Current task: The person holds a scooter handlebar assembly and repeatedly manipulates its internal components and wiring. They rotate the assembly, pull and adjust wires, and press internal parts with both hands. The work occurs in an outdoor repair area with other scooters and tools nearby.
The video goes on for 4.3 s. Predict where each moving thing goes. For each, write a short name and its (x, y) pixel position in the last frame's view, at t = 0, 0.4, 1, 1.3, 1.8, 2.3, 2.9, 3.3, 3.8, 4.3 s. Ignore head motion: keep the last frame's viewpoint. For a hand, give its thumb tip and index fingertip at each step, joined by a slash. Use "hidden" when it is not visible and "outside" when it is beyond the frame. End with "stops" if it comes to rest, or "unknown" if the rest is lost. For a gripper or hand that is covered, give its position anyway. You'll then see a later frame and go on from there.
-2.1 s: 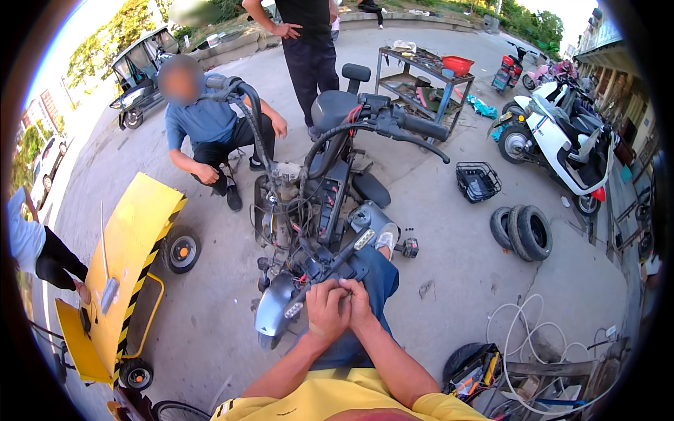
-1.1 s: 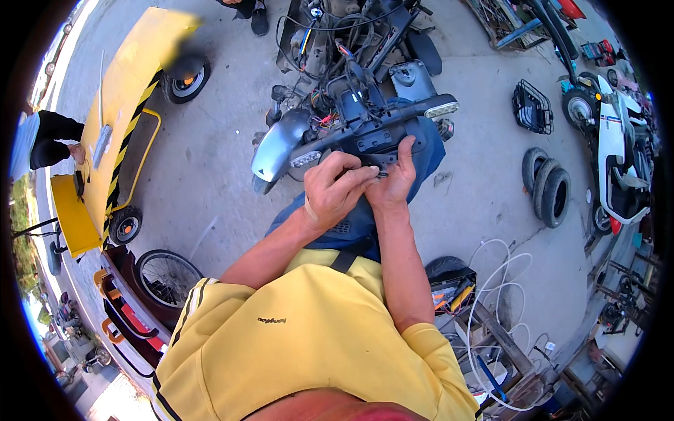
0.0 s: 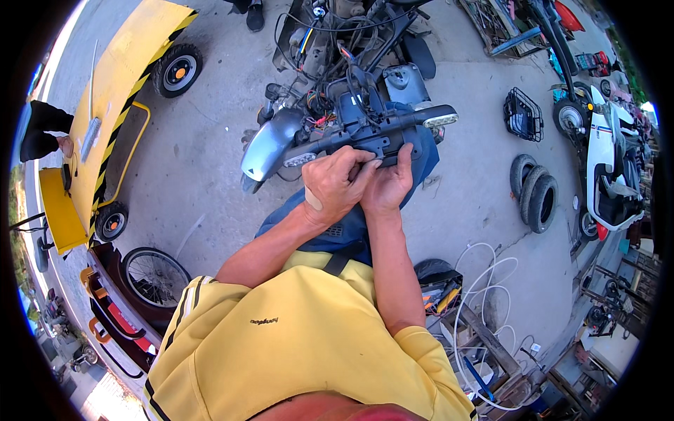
small black metal bracket: (373, 149) (375, 151) (374, 166) (377, 174) (377, 179) (375, 177) (375, 170) (374, 158) (369, 146) (371, 144)
left hand: (374, 163)/(366, 161) (375, 169)/(369, 166) (370, 181)/(371, 175) (370, 188)/(371, 180) (376, 196)/(374, 186) (374, 195)/(371, 184) (366, 187)/(366, 175) (359, 175)/(362, 164) (364, 164)/(364, 157) (368, 161)/(370, 154)

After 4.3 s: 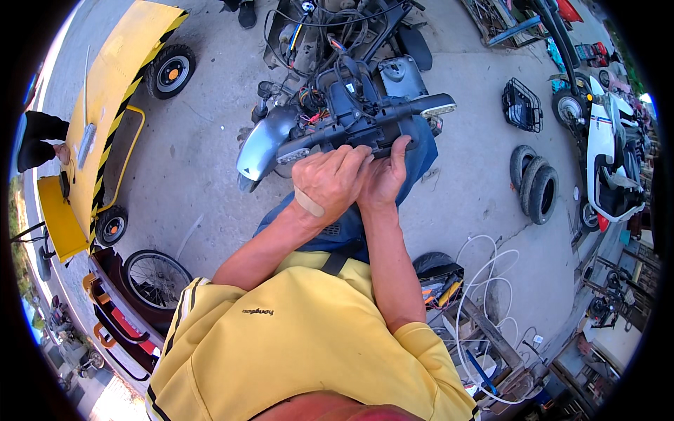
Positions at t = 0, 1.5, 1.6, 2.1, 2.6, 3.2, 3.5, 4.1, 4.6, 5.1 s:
black scooter light assembly with turn signals: (364, 124) (366, 126) (366, 126) (366, 126) (366, 127) (364, 130) (389, 138) (396, 136) (397, 142) (393, 133)
small black metal bracket: (365, 141) (366, 142) (367, 142) (368, 142) (369, 144) (371, 164) (334, 185) (276, 117) hidden hidden
left hand: (363, 158)/(365, 152) (365, 161)/(362, 154) (366, 162)/(363, 155) (366, 161)/(364, 156) (367, 164)/(366, 158) (360, 180)/(361, 171) (342, 190)/(332, 188) (299, 112)/(303, 117) (351, 71)/(363, 46) (337, 66)/(343, 48)
right hand: (408, 140)/(383, 118) (411, 141)/(385, 117) (410, 140)/(385, 117) (410, 141)/(383, 118) (410, 141)/(384, 118) (413, 138)/(380, 117) (440, 137)/(408, 116) (449, 133)/(420, 108) (449, 137)/(423, 111) (446, 134)/(417, 106)

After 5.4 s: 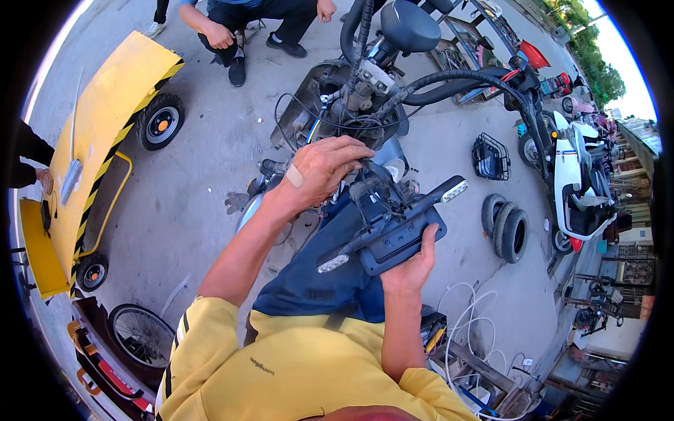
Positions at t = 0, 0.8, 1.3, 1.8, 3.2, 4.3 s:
left hand: (355, 166)/(368, 151) (363, 166)/(379, 149) (360, 165)/(369, 153) (321, 225)/(329, 242) outside (327, 291)/(349, 286)

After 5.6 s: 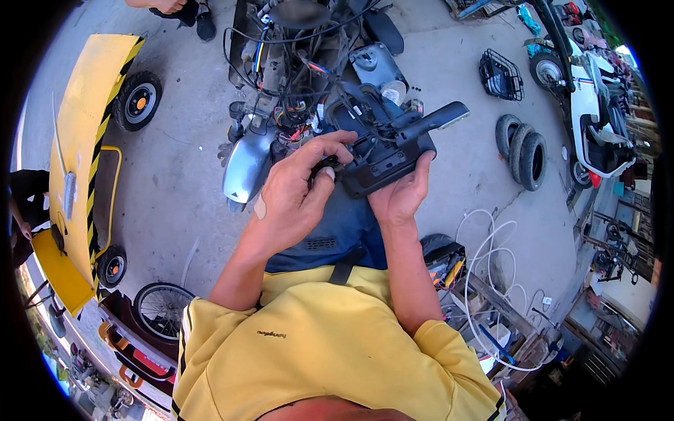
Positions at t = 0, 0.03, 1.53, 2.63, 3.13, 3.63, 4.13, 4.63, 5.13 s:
small black metal bracket: (324, 167) (334, 171) hidden (290, 188) (304, 163) (329, 143) (340, 148) (328, 145) (320, 146)
left hand: (326, 174)/(345, 161) (333, 176)/(353, 165) (354, 185)/(365, 173) (303, 188)/(299, 166) (304, 170)/(299, 150) (339, 136)/(330, 131) (347, 153)/(343, 133) (339, 156)/(337, 121) (338, 164)/(323, 114)
right hand: (436, 151)/(402, 121) (436, 151)/(401, 121) (425, 149)/(392, 127) (434, 151)/(406, 122) (431, 148)/(402, 121) (428, 145)/(394, 118) stops

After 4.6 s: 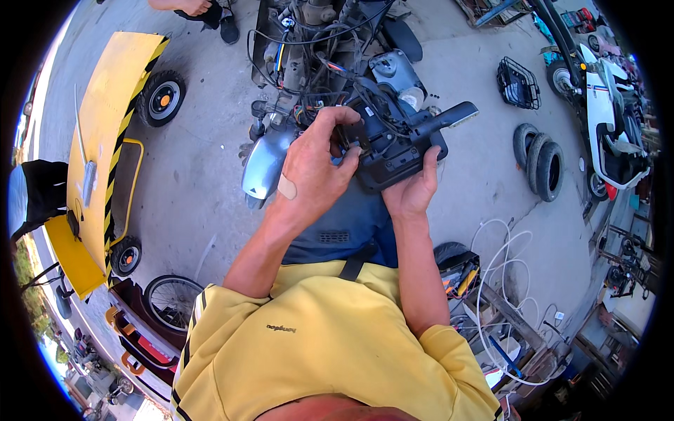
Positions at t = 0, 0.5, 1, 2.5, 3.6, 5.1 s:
black scooter light assembly with turn signals: (394, 147) (393, 149) (395, 146) (385, 89) (337, 98) (351, 141)
small black metal bracket: (343, 140) (336, 141) (345, 141) hidden (255, 30) (303, 120)
left hand: (354, 151)/(353, 117) (353, 159)/(340, 111) (346, 145)/(328, 130) (356, 171)/(381, 126) (245, 37)/(260, 3) (282, 143)/(296, 104)
right hand: (441, 146)/(408, 119) (441, 147)/(404, 121) (439, 146)/(404, 123) (415, 67)/(439, 48) (366, 129)/(392, 105) (376, 157)/(398, 149)

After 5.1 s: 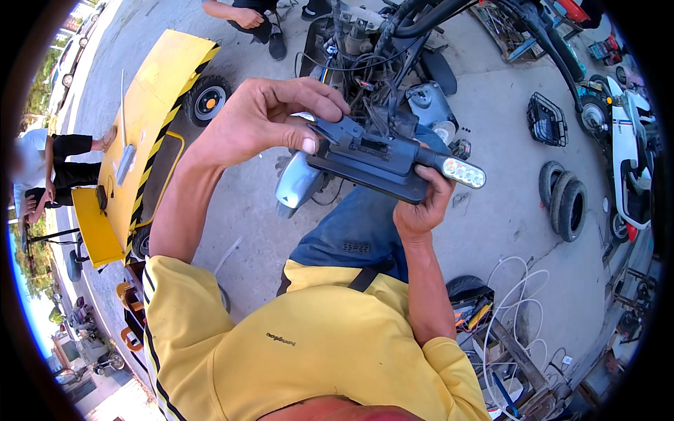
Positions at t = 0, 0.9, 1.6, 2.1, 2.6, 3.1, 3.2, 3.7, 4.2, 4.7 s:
black scooter light assembly with turn signals: (377, 158) (405, 177) (407, 173) (408, 173) (408, 172) (414, 165) (414, 162) (414, 160) (413, 166) (411, 169)
small black metal bracket: (337, 132) (382, 215) (391, 206) (399, 187) (399, 179) (403, 169) (403, 167) (403, 164) (405, 174) (409, 184)
left hand: (318, 147)/(332, 118) (381, 225)/(382, 215) (379, 214)/(380, 205) (389, 197)/(393, 186) (388, 190)/(393, 181) (388, 180)/(391, 171) (388, 179)/(393, 168) (391, 172)/(390, 161) (393, 187)/(395, 177) (396, 198)/(400, 186)
right hand: (398, 174)/(417, 169) (423, 203)/(434, 190) (399, 212)/(435, 186) (402, 212)/(438, 186) (403, 211)/(438, 185) (406, 203)/(445, 173) (409, 202)/(450, 171) (413, 196)/(453, 166) (415, 198)/(452, 170) (429, 199)/(461, 166)

